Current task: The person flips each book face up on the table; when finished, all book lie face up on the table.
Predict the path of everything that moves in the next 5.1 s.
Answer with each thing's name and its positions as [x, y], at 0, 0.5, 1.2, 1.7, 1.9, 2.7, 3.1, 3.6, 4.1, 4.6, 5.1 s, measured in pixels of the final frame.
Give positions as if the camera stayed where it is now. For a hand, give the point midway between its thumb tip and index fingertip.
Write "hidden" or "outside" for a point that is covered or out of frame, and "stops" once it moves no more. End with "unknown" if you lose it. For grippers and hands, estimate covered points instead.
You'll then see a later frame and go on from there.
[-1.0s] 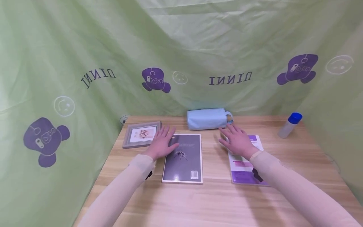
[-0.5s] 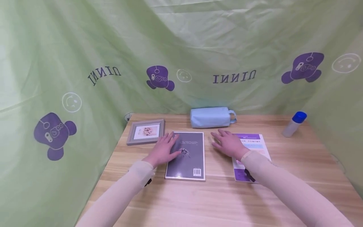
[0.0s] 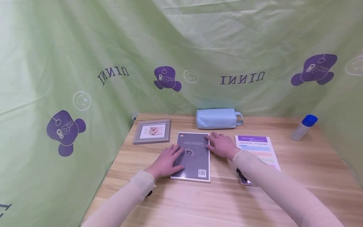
BK book with gray back cover: [192, 156] [192, 156] [192, 156] [191, 156] [191, 156] [190, 157] [190, 155] [189, 152] [188, 151] [187, 150] [186, 147]
left hand: [184, 158] [185, 172] [187, 173] [188, 174] [188, 174] [187, 175] [185, 173] [182, 169] [179, 166] [175, 163] [170, 157]

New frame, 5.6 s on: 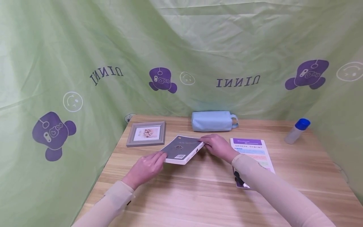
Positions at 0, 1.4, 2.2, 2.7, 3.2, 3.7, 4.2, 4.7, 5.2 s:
BK book with gray back cover: [181, 149] [180, 141] [180, 140] [179, 139] [178, 140] [178, 140] [177, 141] [178, 143] [180, 144]
left hand: [164, 159] [157, 146] [155, 141] [153, 138] [153, 137] [153, 137] [154, 138] stops
right hand: [201, 143] [205, 137] [205, 136] [205, 136] [206, 138] stops

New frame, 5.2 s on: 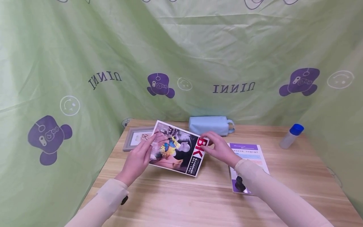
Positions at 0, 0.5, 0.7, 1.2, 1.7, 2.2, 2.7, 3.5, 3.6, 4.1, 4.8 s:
BK book with gray back cover: [177, 148] [178, 150] [179, 151] [180, 154] [182, 157] [184, 159] [187, 159] stops
left hand: [153, 143] [155, 144] [155, 144] [157, 145] [159, 148] [162, 150] [165, 150] [168, 152] stops
right hand: [201, 143] [200, 145] [201, 145] [201, 147] [202, 149] [202, 152] [203, 153] stops

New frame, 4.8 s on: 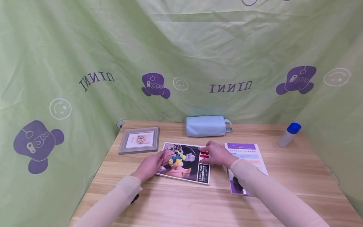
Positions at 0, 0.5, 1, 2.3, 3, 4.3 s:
left hand: [164, 156] [164, 156] [165, 156] [173, 148] [173, 148] [168, 154]
right hand: [200, 157] [200, 157] [200, 156] [201, 171] [201, 170] [202, 168]

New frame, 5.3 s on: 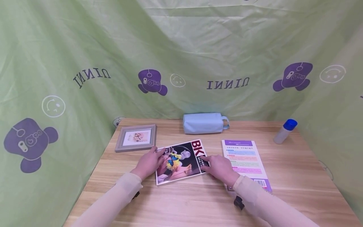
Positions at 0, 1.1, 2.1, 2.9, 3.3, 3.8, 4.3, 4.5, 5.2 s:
left hand: [165, 154] [162, 158] [160, 164] [159, 169] [160, 171] [160, 173] [162, 175] [163, 176] [165, 178]
right hand: [200, 163] [202, 158] [201, 153] [198, 149] [197, 147] [195, 144] [193, 142] [192, 141] [190, 139]

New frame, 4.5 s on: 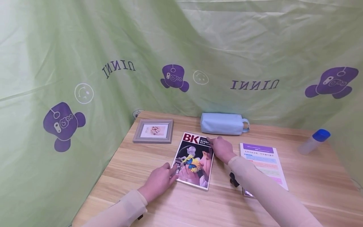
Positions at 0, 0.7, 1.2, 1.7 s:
left hand: [177, 172] [179, 174] [180, 174] [193, 176]
right hand: [209, 140] [207, 138] [208, 140] [226, 145]

